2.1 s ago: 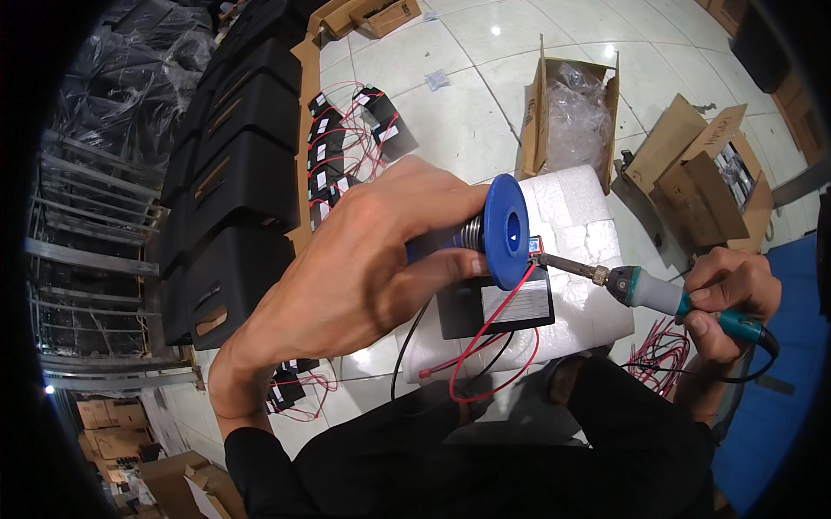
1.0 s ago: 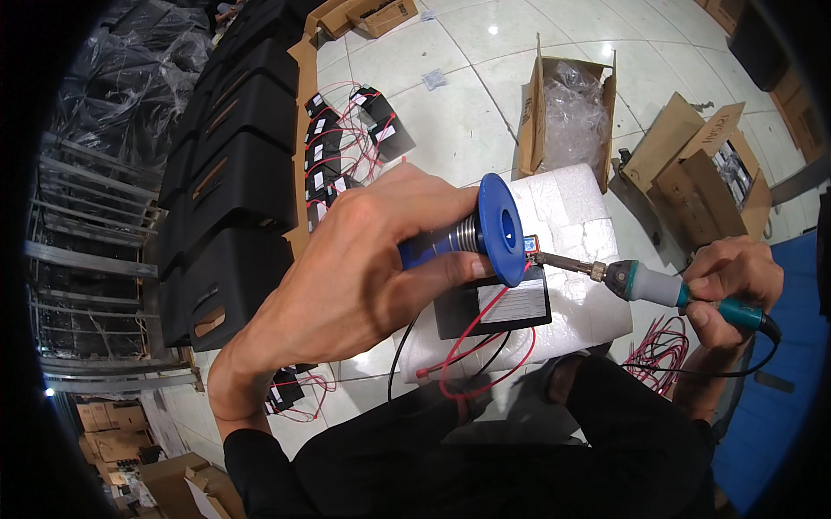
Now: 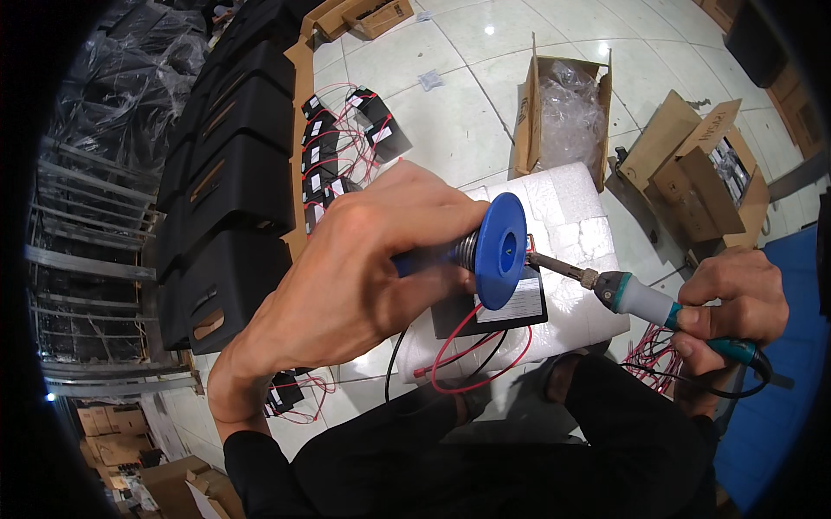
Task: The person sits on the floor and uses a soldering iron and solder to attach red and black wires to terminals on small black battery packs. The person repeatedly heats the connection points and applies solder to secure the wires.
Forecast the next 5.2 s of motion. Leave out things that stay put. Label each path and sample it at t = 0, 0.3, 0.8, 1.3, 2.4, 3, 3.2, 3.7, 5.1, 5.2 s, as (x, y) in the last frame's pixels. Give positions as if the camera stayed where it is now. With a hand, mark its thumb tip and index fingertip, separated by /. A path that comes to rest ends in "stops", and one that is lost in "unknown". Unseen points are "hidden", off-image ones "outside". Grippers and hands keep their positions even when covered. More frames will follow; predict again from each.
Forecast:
blue solder spool: (473, 252) (476, 256) (470, 243) (459, 245) (286, 209) (371, 356) (343, 363) stops
red and black wire lead with connector: (439, 352) (439, 352) (439, 352) (439, 352) (439, 352) (439, 352) (439, 352) (439, 352) (486, 303) (487, 303)
left hand: (457, 289)/(488, 230) (462, 297)/(492, 231) (469, 294)/(481, 223) (459, 301)/(469, 232) (307, 222)/(294, 184) (372, 350)/(358, 358) (295, 316)/(298, 310) (433, 346)/(423, 306) (477, 310)/(479, 304) (476, 311)/(478, 304)
right hand: (668, 341)/(684, 318) (665, 349)/(682, 326) (669, 353)/(683, 333) (665, 344)/(687, 325) (663, 353)/(686, 333) (662, 358)/(683, 333) stops

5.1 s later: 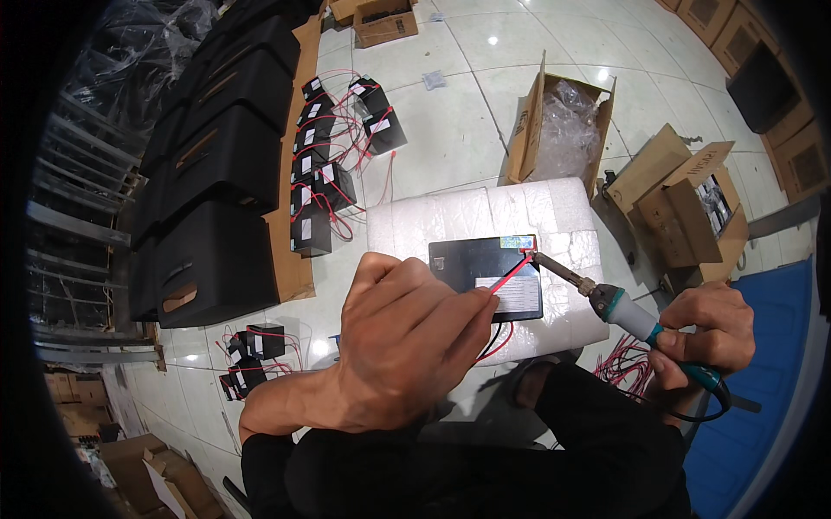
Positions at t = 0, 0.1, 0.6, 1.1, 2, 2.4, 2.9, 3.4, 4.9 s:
teal and grey soldering iron: (628, 314) (629, 314) (629, 314) (631, 310) (629, 319) (628, 310) (628, 310) (627, 312) (646, 299)
red and black wire lead with connector: (492, 293) (493, 293) (496, 294) (491, 297) (513, 282) stops
left hand: (475, 302)/(482, 295) (474, 303)/(480, 296) (478, 308)/(485, 301) (479, 307)/(483, 302) (484, 313)/(501, 282) stops
right hand: (643, 362)/(668, 341) (644, 362)/(669, 342) (645, 363)/(669, 343) (649, 358)/(673, 337) (647, 366)/(670, 344) (646, 361)/(670, 338) (645, 362)/(669, 340) (645, 364)/(667, 341) (661, 340)/(687, 328)

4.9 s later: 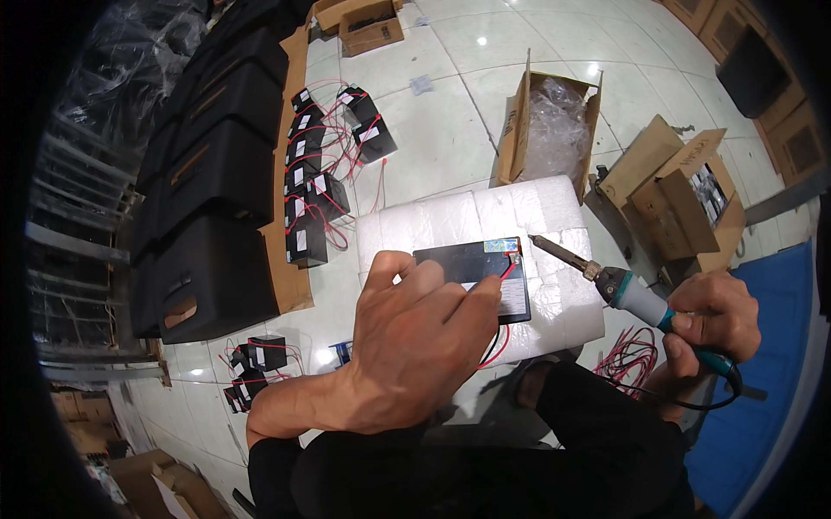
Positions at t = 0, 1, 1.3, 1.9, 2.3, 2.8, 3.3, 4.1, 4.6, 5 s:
teal and grey soldering iron: (636, 297) (657, 296) (655, 291) (651, 289) (653, 289) (646, 293) (664, 291) (712, 411) (739, 351) (762, 280)
red and black wire lead with connector: (501, 279) (447, 329) (455, 332) (455, 332) (441, 333) (424, 349) (490, 360) stops
left hand: (475, 311)/(486, 283) (461, 339)/(457, 344) (467, 348)/(465, 349) (466, 348)/(462, 350) (455, 348)/(448, 355) (460, 377)/(451, 384) (370, 342)/(374, 344) (382, 291)/(370, 290) (376, 291)/(370, 288) (343, 343)/(338, 347)
right hand: (654, 337)/(680, 324) (688, 319)/(690, 311) (687, 317)/(688, 308) (684, 314)/(686, 305) (685, 315)/(686, 305) (677, 319)/(680, 309) (693, 313)/(689, 305) (723, 390)/(723, 367) (744, 387)/(746, 371) (789, 314)/(769, 316)

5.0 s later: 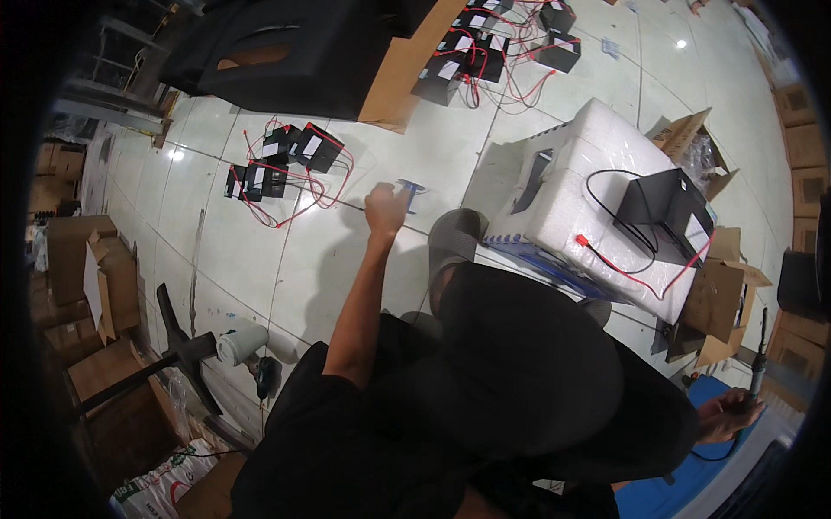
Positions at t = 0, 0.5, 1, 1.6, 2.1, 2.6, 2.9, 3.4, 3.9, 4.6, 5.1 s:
blue solder spool: (408, 196) (455, 127) (633, 153) (639, 161) (639, 164) (643, 165) (644, 164) (629, 152) (618, 151) (619, 156) (624, 160)
teal and grey soldering iron: (757, 372) (759, 280) (721, 257) (719, 258) (719, 262) (716, 270) (712, 273) (714, 272) (724, 266) (726, 256) (730, 256)
left hand: (406, 187)/(394, 188) (455, 132)/(458, 134) (633, 171)/(632, 150) (636, 181)/(637, 160) (634, 186)/(631, 161) (640, 190)/(635, 162) (641, 189)/(636, 160) (634, 173)/(625, 152) (625, 169)/(616, 153) (625, 174)/(617, 156) (625, 179)/(623, 160)
right hand: (759, 407)/(748, 399) (776, 310)/(768, 293) (746, 276)/(735, 264) (743, 280)/(733, 267) (740, 291)/(734, 275) (724, 305)/(730, 294) (711, 315)/(725, 299) (715, 318)/(722, 302) (741, 298)/(742, 282) (751, 276)/(742, 263) (754, 277)/(743, 264)

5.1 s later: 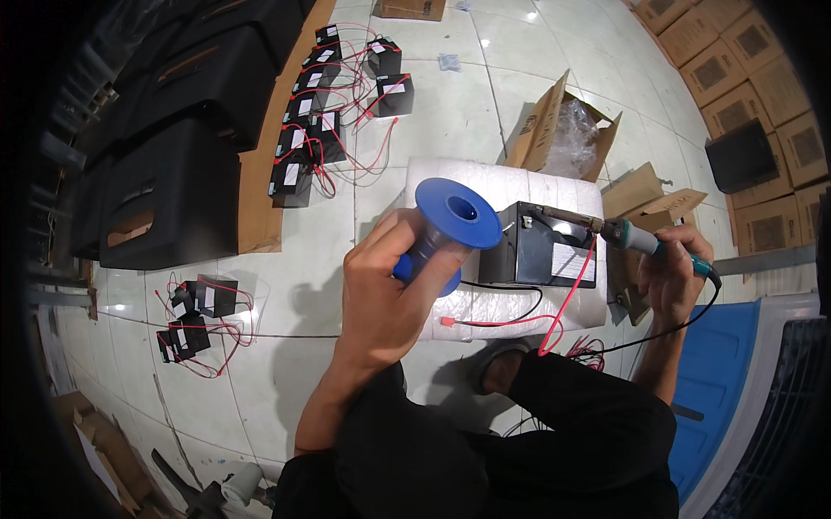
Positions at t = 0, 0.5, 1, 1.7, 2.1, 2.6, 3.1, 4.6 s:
blue solder spool: (444, 232) (442, 234) (448, 234) (450, 235) (449, 237) (448, 237) (438, 236) (465, 230)
teal and grey soldering iron: (635, 237) (625, 247) (624, 261) (625, 264) (625, 266) (627, 265) (625, 260) (617, 279)
left hand: (457, 249)/(449, 227) (458, 251)/(450, 229) (462, 253)/(453, 229) (466, 254)/(457, 229) (464, 255)/(453, 231) (462, 256)/(452, 233) (456, 248)/(444, 231) (482, 251)/(467, 224)
right hand: (673, 245)/(655, 235) (665, 256)/(649, 247) (659, 290)/(653, 267) (657, 297)/(653, 274) (655, 299)/(653, 278) (659, 300)/(656, 277) (660, 289)/(653, 267) (640, 313)/(643, 296)

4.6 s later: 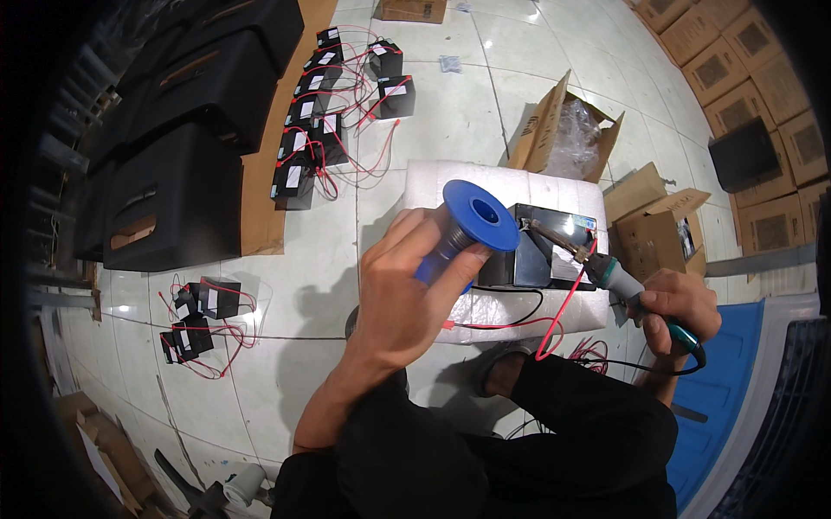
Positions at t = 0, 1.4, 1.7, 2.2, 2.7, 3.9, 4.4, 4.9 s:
blue solder spool: (465, 232) (463, 232) (432, 228) (434, 231) (435, 231) (402, 235) (330, 298) (356, 309)
teal and grey soldering iron: (618, 280) (605, 296) (605, 296) (620, 280) (622, 275) (647, 269) (623, 252) (619, 255)
left hand: (481, 253)/(467, 226) (479, 251)/(463, 221) (456, 240)/(441, 218) (453, 243)/(441, 224) (456, 243)/(445, 227) (415, 243)/(408, 222) (334, 291)/(339, 300) (360, 304)/(361, 304)
right hand: (642, 315)/(645, 297) (611, 352)/(621, 329) (613, 347)/(622, 329) (643, 319)/(649, 296) (645, 315)/(649, 293) (683, 301)/(676, 276) (667, 247)/(643, 252) (661, 259)/(639, 256)

